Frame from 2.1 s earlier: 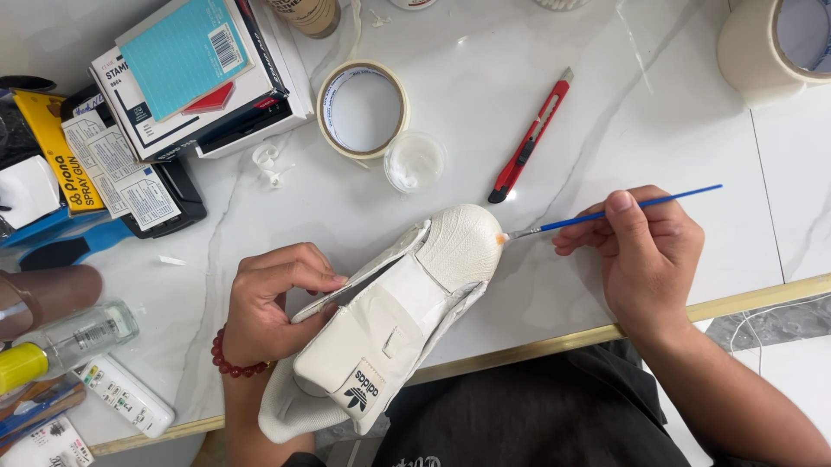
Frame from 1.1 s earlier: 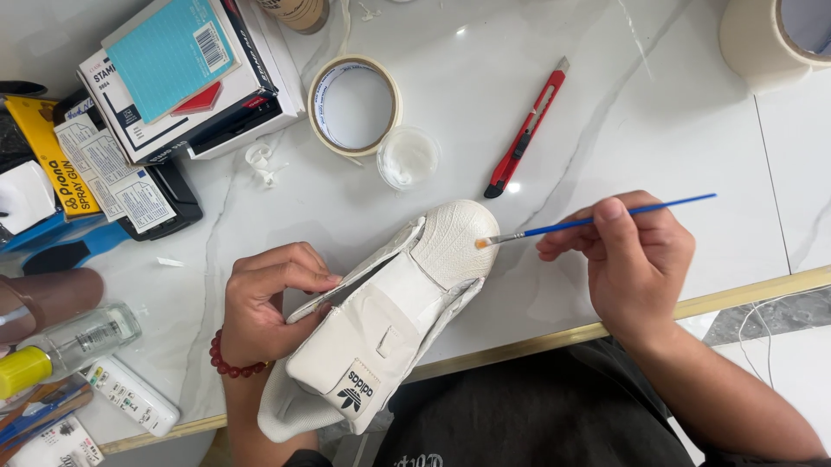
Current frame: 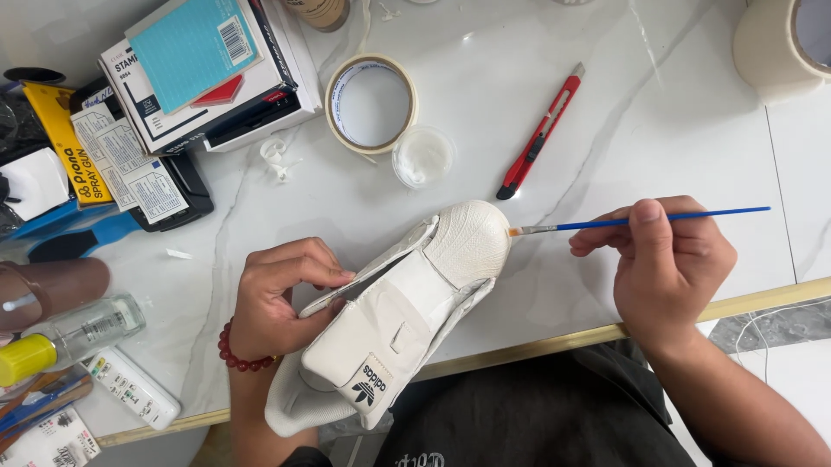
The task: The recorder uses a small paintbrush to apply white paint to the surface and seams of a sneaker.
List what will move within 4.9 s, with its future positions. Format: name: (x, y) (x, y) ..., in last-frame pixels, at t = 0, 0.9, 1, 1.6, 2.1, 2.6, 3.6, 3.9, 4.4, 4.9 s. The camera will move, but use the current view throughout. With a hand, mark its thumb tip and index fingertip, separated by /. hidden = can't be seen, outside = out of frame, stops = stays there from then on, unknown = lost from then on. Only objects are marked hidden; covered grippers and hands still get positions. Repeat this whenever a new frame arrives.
small blue paintbrush: (638, 221) (585, 262) (575, 263) (629, 226) (616, 246) (613, 248) (618, 266) (617, 284) (614, 312) (624, 301)
right hand: (653, 204)/(627, 227) (595, 252)/(576, 255) (587, 253)/(569, 258) (646, 210)/(618, 232) (632, 238)/(608, 243) (629, 240)/(604, 246) (628, 260)/(607, 254) (628, 280)/(608, 270) (621, 301)/(603, 291) (631, 292)/(617, 282)

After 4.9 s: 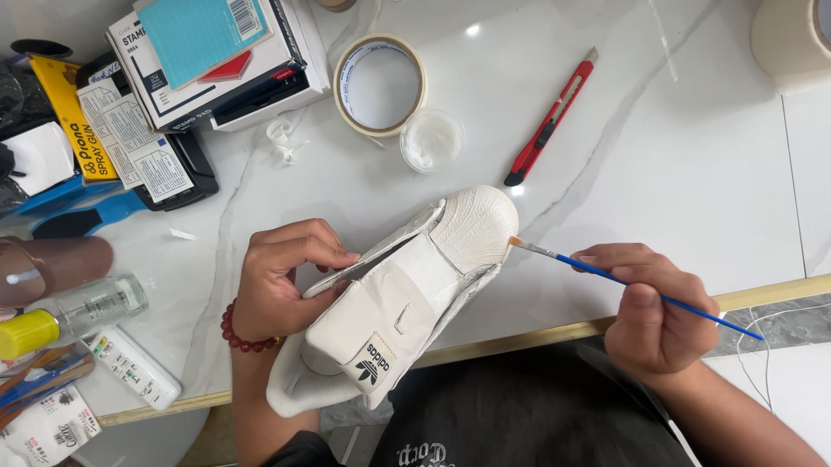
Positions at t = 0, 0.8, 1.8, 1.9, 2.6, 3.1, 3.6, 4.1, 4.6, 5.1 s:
white Adidas sneaker: (395, 297) (395, 292) (376, 313) (374, 314) (373, 314) (389, 304) (388, 300) stops
small blue paintbrush: (635, 288) (601, 284) (477, 159) (469, 160) (622, 164) (620, 253) (622, 252) (630, 255) (609, 260) (622, 265)
right hand: (642, 279)/(628, 269) (609, 279)/(592, 270) (459, 150)/(466, 158) (451, 155)/(459, 160) (643, 154)/(611, 172) (638, 248)/(615, 247) (633, 247)/(611, 247) (646, 250)/(622, 251) (627, 255)/(604, 254) (634, 261)/(613, 258)

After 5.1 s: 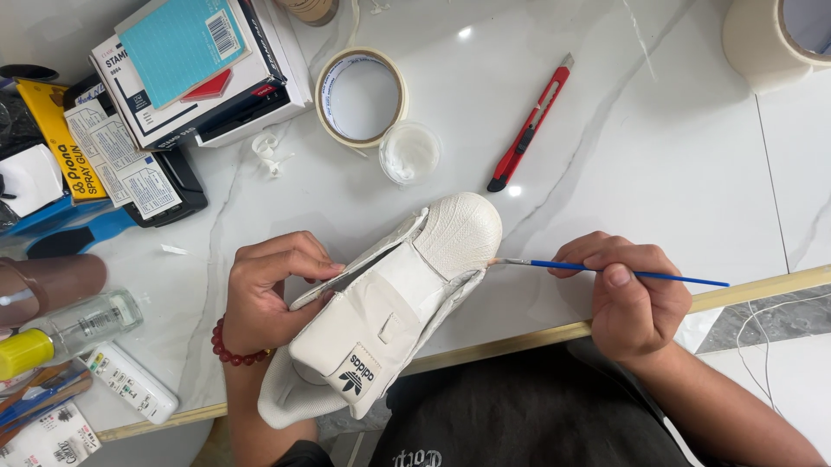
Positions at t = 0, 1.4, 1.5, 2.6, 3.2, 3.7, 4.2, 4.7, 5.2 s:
small blue paintbrush: (608, 271) (616, 250) (625, 255) (600, 274) (606, 285) (573, 275) (612, 259) (623, 247) (619, 266)
right hand: (619, 267)/(599, 264) (628, 244)/(609, 248) (637, 249)/(614, 251) (609, 268)/(588, 263) (617, 277)/(598, 272) (583, 268)/(564, 268) (619, 248)/(598, 247) (629, 241)/(607, 248) (626, 260)/(605, 260)

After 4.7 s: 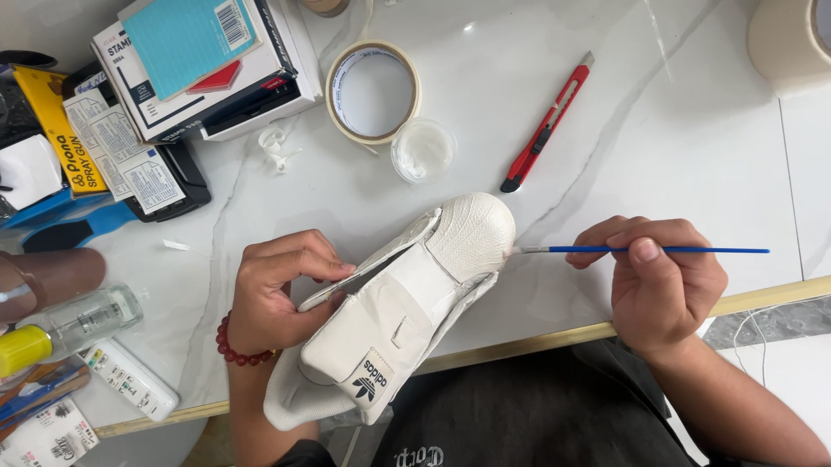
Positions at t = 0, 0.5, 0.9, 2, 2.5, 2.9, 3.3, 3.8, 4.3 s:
small blue paintbrush: (638, 249) (633, 268) (622, 266) (649, 237) (622, 255) (620, 239) (614, 240) (635, 241) (650, 234)
right hand: (644, 243)/(621, 249) (640, 262)/(619, 261) (640, 260)/(617, 255) (663, 231)/(638, 242) (629, 247)/(603, 247) (628, 230)/(602, 237) (624, 232)/(600, 237) (650, 233)/(623, 239) (667, 225)/(640, 236)

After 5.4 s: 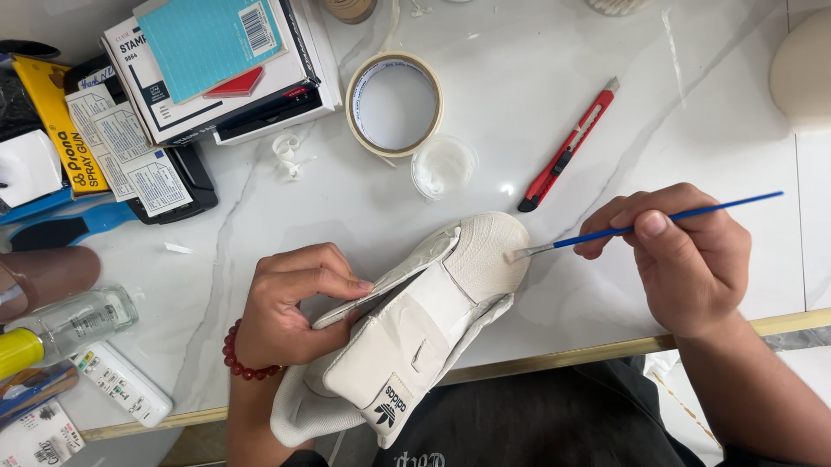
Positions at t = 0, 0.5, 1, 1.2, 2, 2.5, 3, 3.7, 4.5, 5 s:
small blue paintbrush: (643, 226) (651, 245) (635, 240) (630, 240) (670, 230) (656, 249) (669, 238) (667, 227) (659, 229) (673, 220)
right hand: (657, 218)/(633, 232) (660, 232)/(632, 246) (641, 224)/(619, 244) (636, 225)/(614, 245) (679, 211)/(651, 234) (668, 234)/(640, 253) (692, 220)/(662, 243) (693, 211)/(665, 232) (685, 213)/(657, 226) (695, 200)/(669, 217)

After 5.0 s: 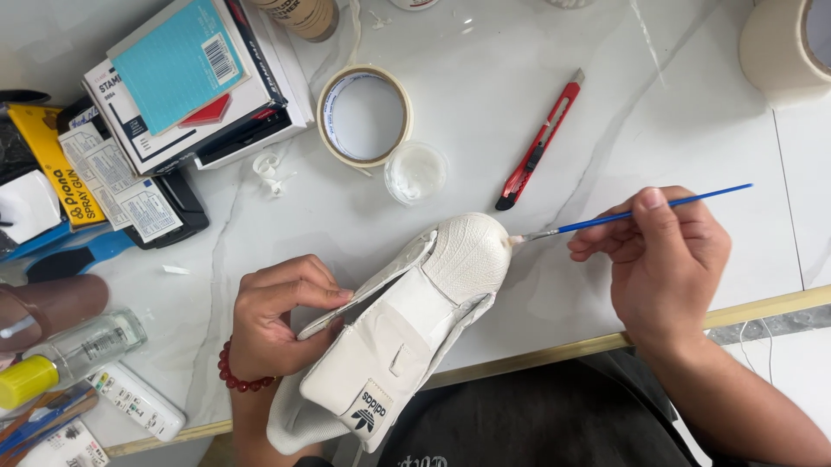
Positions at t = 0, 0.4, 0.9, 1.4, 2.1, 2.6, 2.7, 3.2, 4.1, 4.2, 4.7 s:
white Adidas sneaker: (392, 330) (386, 332) (386, 332) (398, 335) (399, 353) (390, 371) (386, 374) (416, 360) (370, 376) (349, 376) (399, 351)
small blue paintbrush: (631, 213) (606, 195) (582, 196) (658, 153) (573, 228) (497, 309) (488, 311) (511, 294) (610, 68) (530, 113) (462, 146)
left hand: (348, 319)/(346, 297) (347, 324)/(342, 302) (346, 326)/(343, 304) (349, 365)/(346, 351) (364, 375)/(348, 354) (353, 437)/(344, 420) (340, 460)/(340, 428) (322, 348)/(376, 296) (359, 371)/(431, 217) (356, 357)/(428, 216) (357, 309)/(404, 239)
right hand: (650, 193)/(628, 211) (620, 173)/(598, 190) (597, 174)/(581, 198) (711, 132)/(670, 176) (633, 209)/(580, 242) (546, 265)/(505, 315) (536, 267)/(497, 321) (563, 252)/(519, 297) (658, 15)/(630, 60) (535, 87)/(533, 103) (446, 140)/(450, 148)

